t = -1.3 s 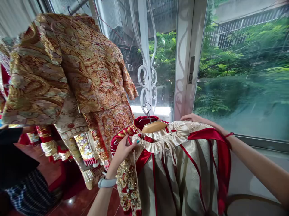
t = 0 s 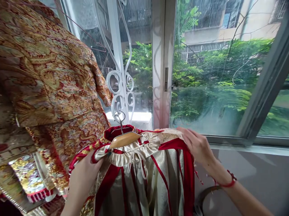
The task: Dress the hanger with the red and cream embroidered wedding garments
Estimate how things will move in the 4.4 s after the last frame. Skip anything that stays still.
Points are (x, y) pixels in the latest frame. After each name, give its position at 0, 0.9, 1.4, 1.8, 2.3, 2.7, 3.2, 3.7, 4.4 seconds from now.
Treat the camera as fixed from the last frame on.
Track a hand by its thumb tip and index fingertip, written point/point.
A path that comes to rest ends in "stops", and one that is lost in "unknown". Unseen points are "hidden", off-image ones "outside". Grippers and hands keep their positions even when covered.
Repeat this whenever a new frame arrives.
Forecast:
cream sequined jacket with red trim: (93, 162) (81, 174) (91, 172) (188, 154) (167, 161) (168, 155) (166, 164) (160, 163) (153, 164)
left hand: (102, 154)/(99, 151) (165, 150)/(172, 143) (165, 146)/(173, 140) (162, 140)/(171, 134) (161, 146)/(165, 147) (155, 142)/(160, 143) (159, 139)/(168, 134) (154, 154)/(154, 151) (138, 156)/(137, 149)
right hand: (184, 136)/(175, 129) (182, 145)/(174, 138) (188, 156)/(185, 144) (209, 151)/(198, 139) (158, 185)/(161, 167) (180, 182)/(177, 168) (168, 209)/(160, 179) (168, 169)/(163, 163) (180, 160)/(180, 157)

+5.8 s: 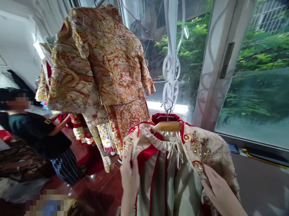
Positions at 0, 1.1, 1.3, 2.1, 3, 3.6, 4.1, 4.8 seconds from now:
cream sequined jacket with red trim: (196, 153) (156, 158) (156, 156) (152, 170) (155, 151) (155, 153) (156, 151) (160, 162)
left hand: (133, 156)/(133, 146) (147, 199)/(140, 202) (143, 201)/(132, 196) outside outside/(94, 210) outside/(104, 207) outside/(81, 206) outside/(153, 200)
right hand: (202, 178)/(197, 167) (199, 139)/(198, 128) (191, 130)/(186, 121) (190, 136)/(188, 131) unknown

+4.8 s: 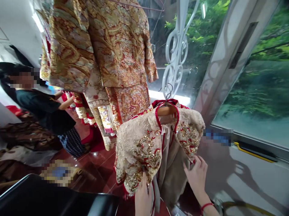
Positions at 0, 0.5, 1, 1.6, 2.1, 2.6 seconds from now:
cream sequined jacket with red trim: (154, 144) (158, 145) (161, 148) (163, 144) (161, 144) (160, 143)
left hand: (146, 186)/(144, 173) (168, 186)/(165, 169) (158, 176)/(156, 164) (144, 143)/(137, 137) (146, 141)/(147, 137) (152, 141)/(153, 140)
right hand: (186, 162)/(192, 156) (182, 169)/(177, 172) (171, 166)/(166, 166) (170, 135)/(173, 134) (175, 146)/(174, 146) (178, 147)/(174, 143)

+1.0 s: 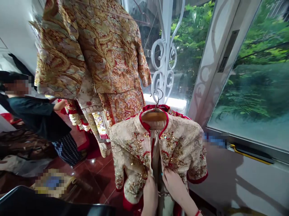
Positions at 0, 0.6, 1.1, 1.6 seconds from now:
cream sequined jacket with red trim: (156, 153) (155, 149) (153, 149) (152, 148)
left hand: (152, 183)/(151, 169) (136, 149)/(129, 143) (138, 147)/(139, 142) (142, 146)/(145, 145)
right hand: (164, 172)/(160, 172) (162, 140)/(165, 138) (168, 151)/(167, 150) (170, 152)/(167, 148)

